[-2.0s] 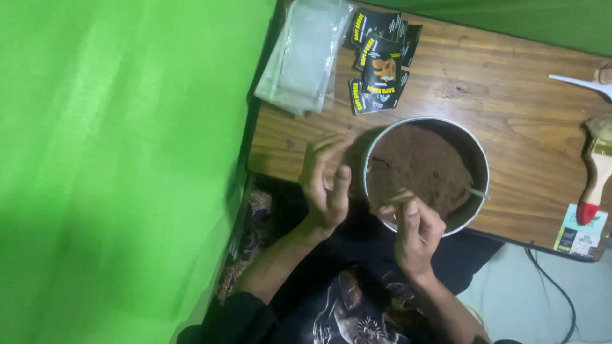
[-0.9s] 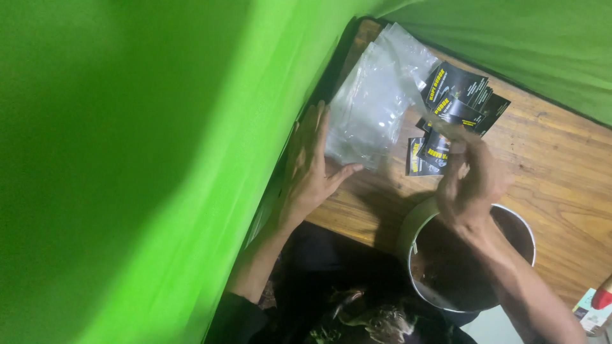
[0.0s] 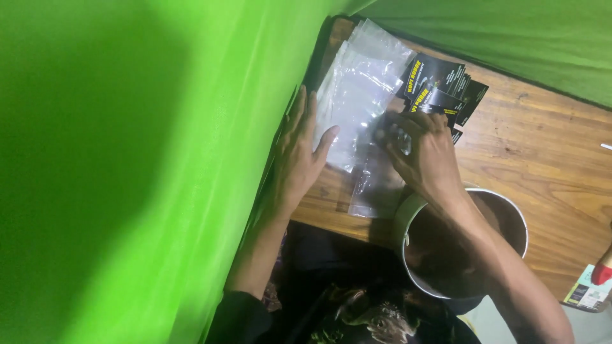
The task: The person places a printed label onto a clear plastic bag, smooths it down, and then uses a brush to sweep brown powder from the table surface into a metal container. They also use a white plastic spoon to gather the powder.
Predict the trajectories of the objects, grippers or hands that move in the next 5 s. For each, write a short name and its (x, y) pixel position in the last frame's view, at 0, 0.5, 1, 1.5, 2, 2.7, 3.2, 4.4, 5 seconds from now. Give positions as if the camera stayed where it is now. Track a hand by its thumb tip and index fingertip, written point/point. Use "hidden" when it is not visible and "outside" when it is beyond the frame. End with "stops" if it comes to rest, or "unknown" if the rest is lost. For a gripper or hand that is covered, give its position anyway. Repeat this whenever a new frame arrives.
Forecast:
stack of clear plastic bags: (361, 96) (359, 92) (360, 95) (361, 95) (379, 121) (362, 131) (356, 112) (360, 96) (353, 97)
single clear zip bag: (379, 172) (370, 190) stops
left hand: (339, 126)/(316, 91) (337, 118)/(314, 80) (344, 128)/(325, 80) (351, 126)/(318, 79) (353, 110)/(343, 86) (359, 139)/(336, 102) (353, 141)/(341, 121) (339, 90)/(324, 84) (342, 171)/(317, 92)
right hand: (391, 146)/(394, 121) (374, 132)/(392, 90) (369, 124)/(396, 94) (366, 117)/(381, 110) (379, 132)/(373, 123) (376, 140)/(374, 105) (370, 140)/(367, 118) (366, 116)/(373, 110) (356, 179)/(381, 92)

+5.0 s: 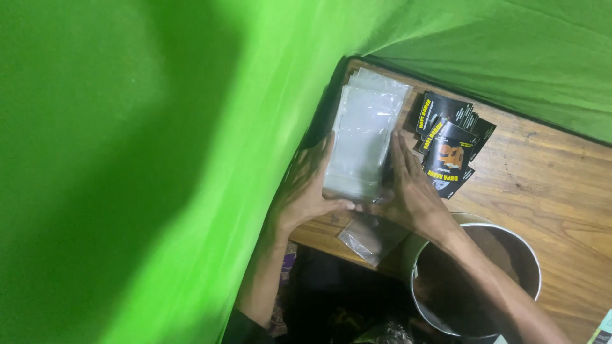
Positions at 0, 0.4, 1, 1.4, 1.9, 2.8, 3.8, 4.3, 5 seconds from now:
stack of clear plastic bags: (366, 136) (368, 126) (367, 122) (370, 121) (373, 132) stops
single clear zip bag: (373, 234) (373, 234) (373, 234) (373, 234) (373, 234) (373, 234) (373, 234) (373, 234) (402, 238)
metal pot of brown powder: (473, 279) (473, 279) (473, 279) (473, 279) (473, 279) (473, 279) outside outside outside
left hand: (353, 202)/(332, 128) (341, 182)/(333, 128) (342, 188)/(335, 121) (339, 177)/(337, 125) (350, 185)/(322, 120) (396, 307)/(395, 240) (565, 323)/(539, 256) (592, 305)/(581, 246) (384, 243)/(390, 236)
right hand: (366, 211)/(392, 131) (360, 190)/(386, 141) (399, 193)/(386, 129) (370, 189)/(383, 135) (384, 197)/(400, 133) (533, 304)/(530, 251) outside outside (434, 268)/(445, 251)

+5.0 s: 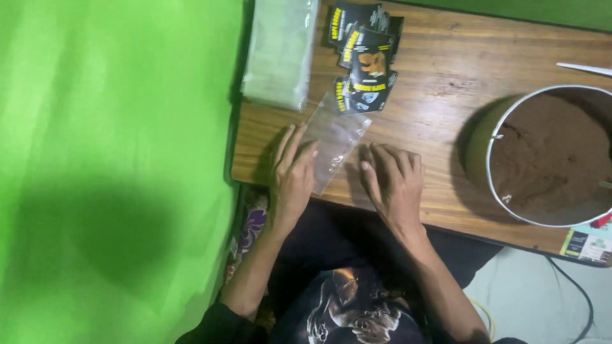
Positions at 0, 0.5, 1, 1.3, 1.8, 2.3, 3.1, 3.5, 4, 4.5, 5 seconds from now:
single clear zip bag: (332, 143) (391, 167) (394, 164) (393, 162) (400, 172) (401, 169) (403, 168) (397, 168) stops
left hand: (315, 151)/(318, 142) (376, 190)/(374, 168) (377, 186)/(369, 160) (370, 183)/(364, 174) (388, 194)/(385, 171) (380, 188)/(379, 161) (388, 188)/(387, 168) (382, 189)/(396, 168) (382, 188)/(394, 165) (387, 184)/(395, 153) (384, 182)/(392, 155)
right hand: (362, 163)/(371, 146) (394, 178)/(410, 152) (387, 187)/(422, 165) (406, 186)/(425, 168) (425, 174)/(434, 158) (409, 186)/(413, 170) (399, 197)/(401, 171) (397, 200)/(400, 173) (396, 197)/(400, 170) (401, 187)/(413, 158) (401, 189)/(414, 159)

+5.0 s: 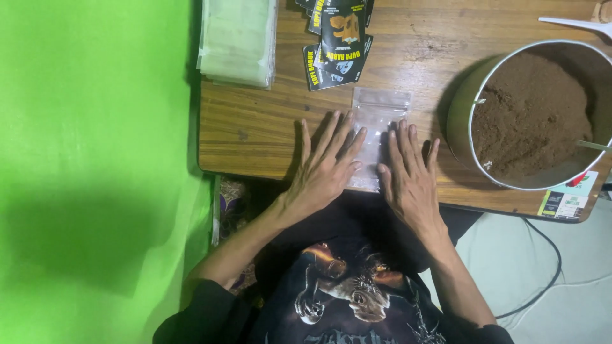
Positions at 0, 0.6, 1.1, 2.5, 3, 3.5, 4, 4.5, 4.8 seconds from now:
black label with orange picture: (343, 32) (343, 32) (342, 34) (314, 115) (314, 115) (314, 115) (314, 115) hidden hidden
stack of black coffee labels: (328, 9) (328, 9) (328, 9) (338, 37) (339, 6) (356, 15) (351, 37) (355, 45) (353, 40)
left hand: (360, 160)/(365, 130) (334, 87)/(325, 68) (322, 75)/(323, 55) (310, 33)/outside (319, 20)/outside (334, 23)/outside (329, 32)/outside (322, 46)/(339, 27) (334, 45)/(338, 2)
right hand: (378, 165)/(388, 132) (375, 90)/(376, 85) (342, 55)/(366, 49) (341, 48)/outside outside outside (349, 37)/(358, 19) (368, 35)/(363, 15) (366, 45)/(359, 9)

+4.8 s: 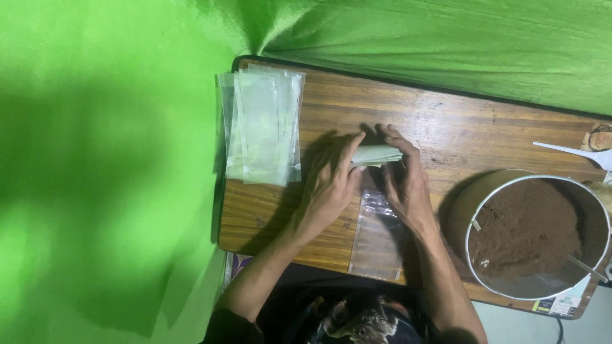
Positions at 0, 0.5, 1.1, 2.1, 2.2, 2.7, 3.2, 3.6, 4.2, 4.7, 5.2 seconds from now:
stack of black coffee labels: (376, 157) (378, 158) (380, 162) (361, 179) (361, 182) (364, 184) (370, 182) (369, 183) (365, 173) (363, 168) (374, 161)
left hand: (357, 161)/(363, 131) (356, 160)/(363, 135) (362, 164)/(374, 149) (362, 164)/(358, 160) (362, 169)/(358, 167) (360, 169)/(361, 161) (356, 165)/(356, 140) (349, 203)/(364, 140) (345, 195)/(354, 141) (350, 165)/(348, 134) (344, 160)/(345, 135)
right hand: (388, 162)/(383, 141) (388, 163)/(396, 149) (382, 162)/(386, 155) (352, 216)/(387, 138) (358, 220)/(373, 146) (364, 214)/(372, 156) (367, 207)/(378, 150) (377, 212)/(380, 147) (372, 203)/(396, 135) (371, 168)/(361, 159) (382, 162)/(375, 153)

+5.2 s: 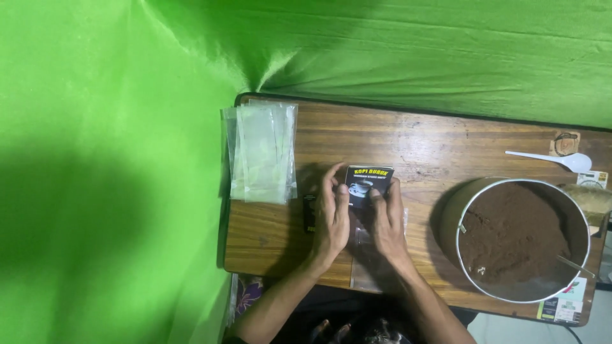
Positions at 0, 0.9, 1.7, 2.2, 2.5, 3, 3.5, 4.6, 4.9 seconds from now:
stack of clear plastic bags: (261, 152) (261, 152) (276, 160) (281, 165) (290, 166) (296, 162) stops
stack of black coffee labels: (368, 187) (359, 184) (341, 148) (332, 154) (296, 165) (299, 162) (295, 161) (288, 159) (289, 158)
left hand: (341, 185)/(342, 165) (348, 179)/(344, 165) (279, 161)/(253, 137) (264, 166)/(246, 145) (268, 165)/(261, 146) (281, 167)/(271, 143) (280, 171)/(274, 154) (275, 175)/(260, 150) (280, 173)/(269, 149)
right hand: (375, 189)/(369, 182) (370, 184)/(358, 179) (356, 146)/(359, 123) (349, 152)/(350, 128) (313, 162)/(313, 142) (297, 186)/(319, 151) (305, 183)/(321, 151) (294, 195)/(322, 152) (288, 195)/(319, 153)

